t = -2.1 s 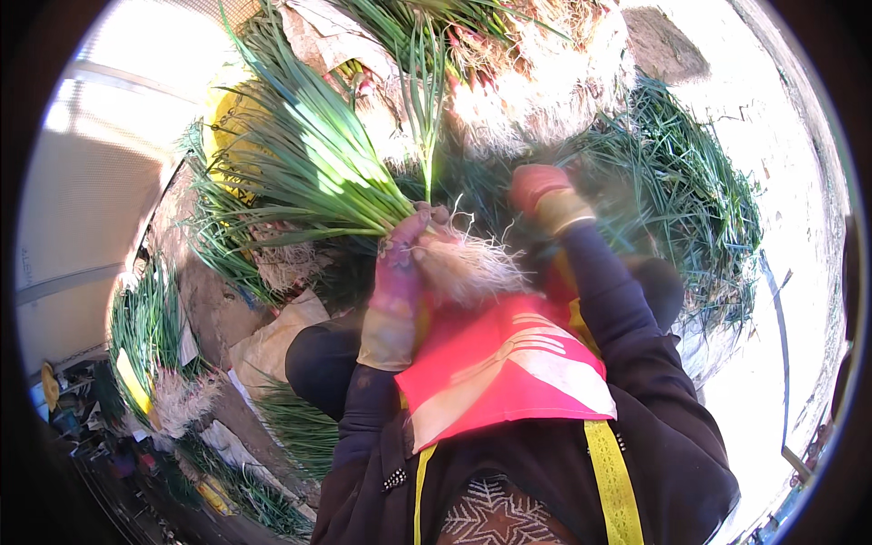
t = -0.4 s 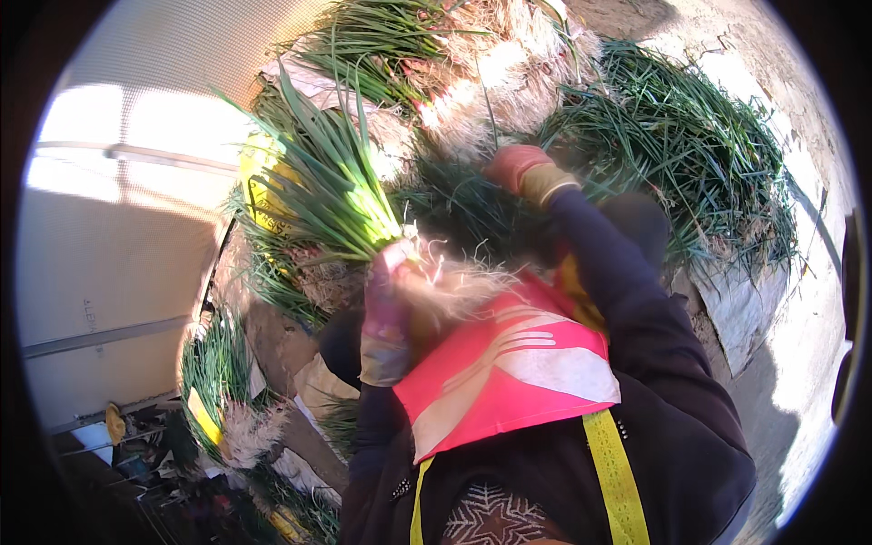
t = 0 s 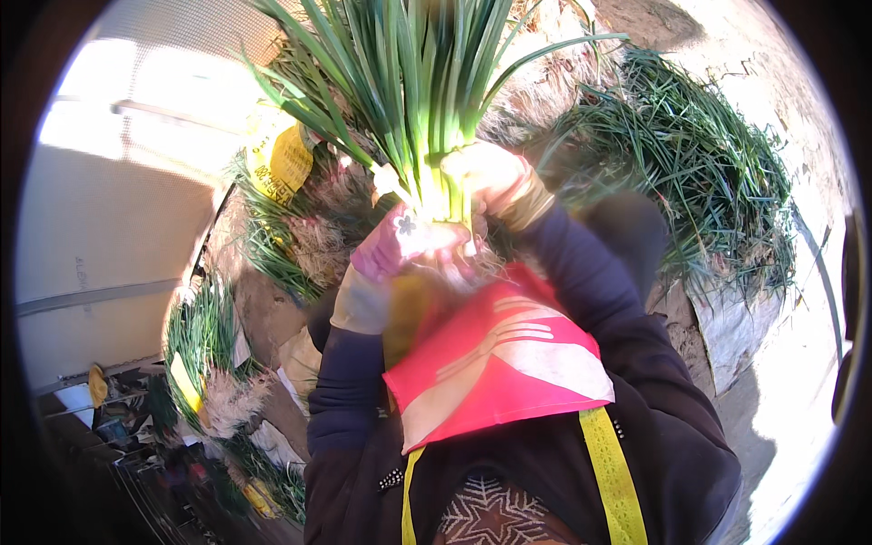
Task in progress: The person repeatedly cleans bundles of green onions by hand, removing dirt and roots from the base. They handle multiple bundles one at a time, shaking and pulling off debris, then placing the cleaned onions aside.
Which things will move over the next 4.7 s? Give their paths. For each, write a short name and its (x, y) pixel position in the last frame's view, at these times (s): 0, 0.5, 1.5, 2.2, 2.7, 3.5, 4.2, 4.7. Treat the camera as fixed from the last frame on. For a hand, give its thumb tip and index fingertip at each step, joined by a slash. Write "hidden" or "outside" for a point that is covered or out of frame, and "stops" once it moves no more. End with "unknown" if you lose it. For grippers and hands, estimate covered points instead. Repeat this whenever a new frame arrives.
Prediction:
large bunch of green onions: (420, 136) (440, 125) (231, 237) (258, 223) (252, 239) (305, 236) (228, 264) (247, 403)
left hand: (452, 234)/(467, 219) (398, 210)/(395, 177) (231, 225)/(228, 199) (295, 194)/(300, 182) (283, 225)/(268, 197) (328, 242)/(327, 210) (218, 264)/(216, 236) (247, 395)/(247, 385)
right hand: (442, 176)/(410, 166) (441, 172)/(426, 167) (489, 187)/(495, 193) (485, 240)/(482, 231) (501, 228)/(503, 221) (450, 142)/(440, 145) (387, 267)/(380, 265) (527, 181)/(530, 195)

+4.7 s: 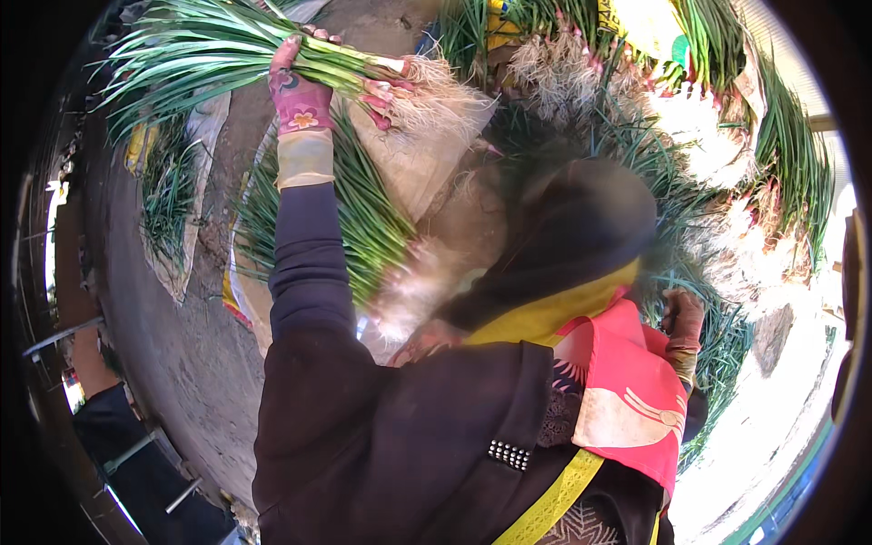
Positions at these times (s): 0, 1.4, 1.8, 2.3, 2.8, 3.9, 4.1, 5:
large bunch of green onions: (279, 52) (361, 177) (362, 183) (377, 172) hidden hidden hidden hidden
bunch of loose green leaf scraps: (627, 170) (627, 170) (627, 170) (627, 170) (611, 207) (562, 183) (551, 165) (748, 377)
left hand: (295, 43)/(310, 36) (380, 188)/(394, 185) (379, 213)/(392, 215) (381, 165)/(388, 170) (518, 119)/(515, 116) (495, 185)/(482, 201) (494, 186)/(485, 200) (709, 318)/(701, 314)
right hand: (681, 290)/(670, 295) (619, 325)/(618, 329) (612, 323)/(613, 327) (659, 288)/(665, 287) (661, 253)/(677, 242) (615, 238)/(615, 238) (594, 233)/(602, 230) (738, 436)/(753, 437)

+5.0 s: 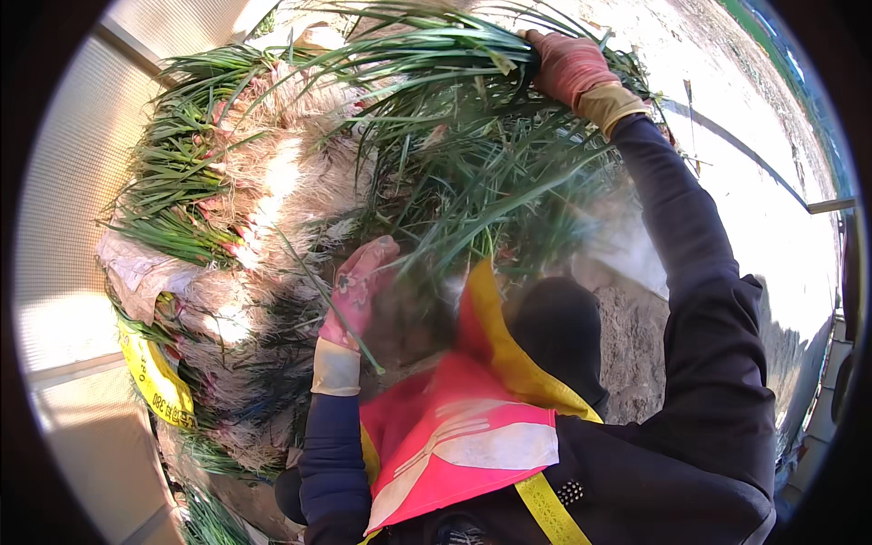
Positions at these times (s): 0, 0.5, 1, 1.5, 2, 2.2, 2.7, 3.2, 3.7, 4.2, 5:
bunch of loose green leaf scraps: (456, 68) (526, 108) hidden hidden hidden hidden hidden hidden hidden hidden hidden
folded beige woven sack: (140, 272) (140, 272) (140, 272) (140, 272) (140, 272) (140, 272) (140, 272) (159, 166) (136, 216) (158, 185) (130, 239)
left hand: (371, 261)/(381, 247) (348, 402)/(357, 398) (349, 409)/(356, 409) (367, 364)/(373, 363) (333, 368)/(340, 359) (300, 354)/(308, 338) (347, 378)/(342, 354) (277, 416)/(264, 394) (203, 395)/(213, 382) (173, 382)/(185, 367) (126, 388)/(141, 373)
right hand: (533, 71)/(527, 34) (402, 254)/(394, 243) (606, 119)/(605, 108) (461, 275)/(447, 266) (551, 153)/(550, 150) (439, 158)/(431, 156) (177, 291)/(145, 255) (207, 137)/(227, 138) (163, 238)/(167, 230) (193, 193)/(194, 189) (144, 239)/(160, 213)

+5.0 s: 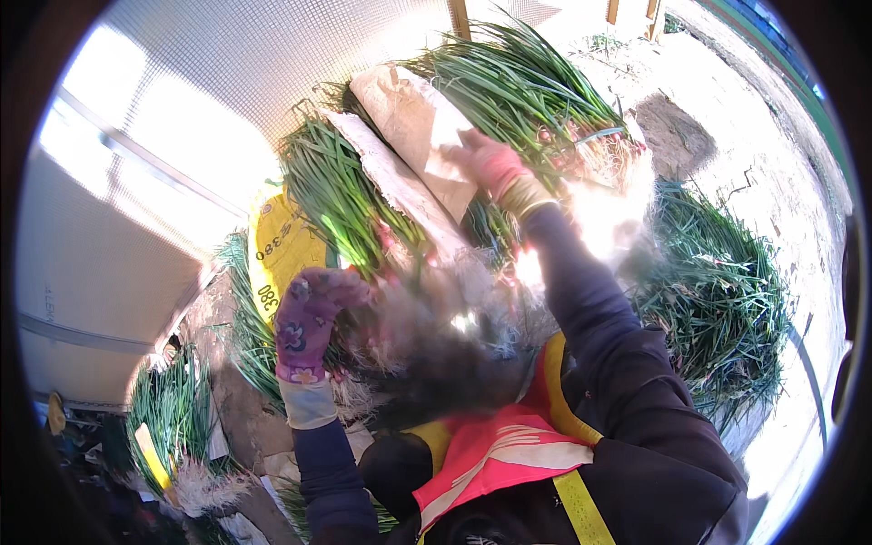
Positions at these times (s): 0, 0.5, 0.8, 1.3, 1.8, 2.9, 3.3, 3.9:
folded beige woven sack: (409, 143) (396, 153) (391, 163) stops
small bunch of green onions: hidden hidden hidden hidden hidden (497, 387) (451, 360) (379, 300)
left hand: (297, 276)/(335, 279) (358, 197)/(373, 186) (399, 281)/(424, 265) (456, 353)/(482, 337) (487, 365)/(505, 351) (472, 459)/(495, 455) (512, 458)/(529, 443) (472, 379)/(480, 360)
right hand: (437, 162)/(456, 152) (590, 209)/(589, 200) (544, 191)/(547, 188) (584, 205)/(577, 201) (513, 216)/(511, 210) (493, 417)/(482, 407) (480, 441)/(488, 432) (554, 235)/(557, 225)

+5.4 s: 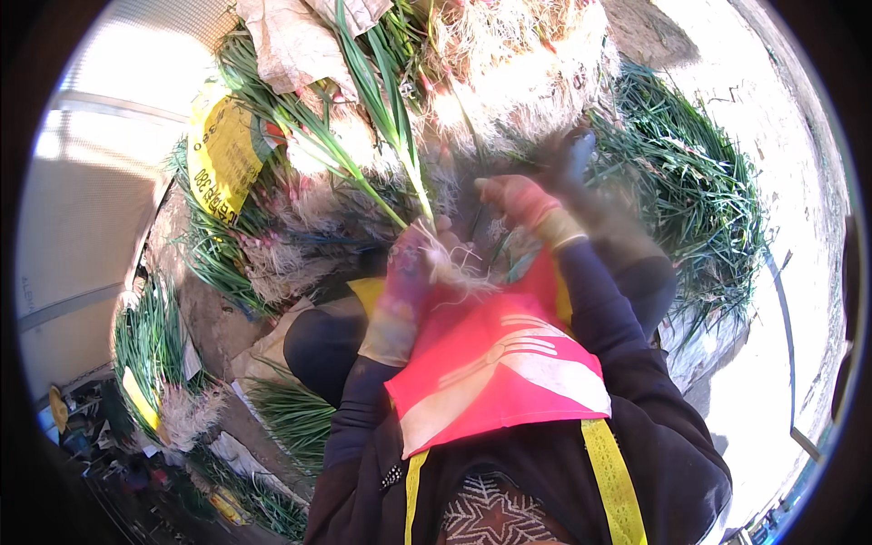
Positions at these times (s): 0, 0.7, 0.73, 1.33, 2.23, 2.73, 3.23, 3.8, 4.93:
small bunch of green onions: (388, 170) (302, 170) (304, 173) (262, 194) (294, 194) (296, 188) (303, 184) (303, 184) (331, 181)
clump of uncleaned green onions: hidden hidden hidden outside outside outside outside (361, 39) (361, 39)
left hand: (425, 227)/(439, 225) (352, 202)/(380, 199) (358, 199)/(388, 192) (315, 233)/(349, 224) (339, 213)/(366, 205) (359, 208)/(381, 202) (366, 206)/(394, 198) (365, 198)/(394, 189) (402, 207)/(411, 195)
right hand: (479, 185)/(481, 189) (460, 107)/(458, 103) (456, 91)/(454, 85) (528, 150)/(533, 147) (456, 145)/(471, 116) (402, 13)/(393, 7) outside (521, 66)/(498, 33) (416, 217)/(437, 212)

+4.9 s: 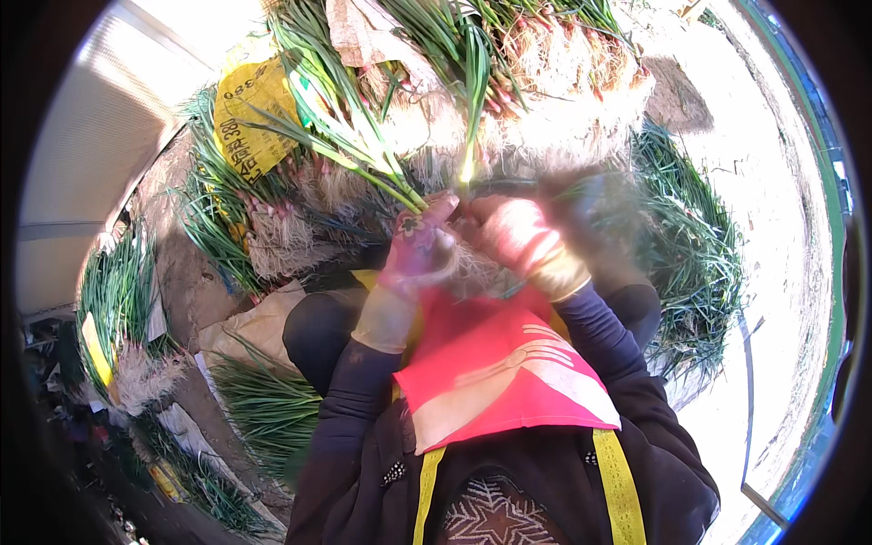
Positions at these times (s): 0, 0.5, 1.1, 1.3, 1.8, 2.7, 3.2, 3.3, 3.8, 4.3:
small bunch of green onions: (375, 163) (152, 190) (325, 190) (337, 178) (349, 190) (371, 178) (390, 180) (394, 177) (409, 183) (410, 183)
left hand: (441, 206)/(450, 197) (133, 282)/(133, 277) (385, 207)/(402, 198) (416, 206)/(434, 198) (422, 217)/(440, 202) (428, 220)/(448, 226) (469, 240)/(468, 218) (470, 234)/(468, 218) (469, 230)/(470, 226) (461, 257)/(475, 241)
right hand: (456, 219)/(471, 220) (516, 235)/(522, 227) (518, 83)/(516, 81) (517, 82)/(524, 92) (518, 103)/(507, 104) (562, 63)/(548, 67) (469, 227)/(468, 225) (485, 205)/(486, 201) (491, 143)/(497, 156) (519, 167)/(507, 173)

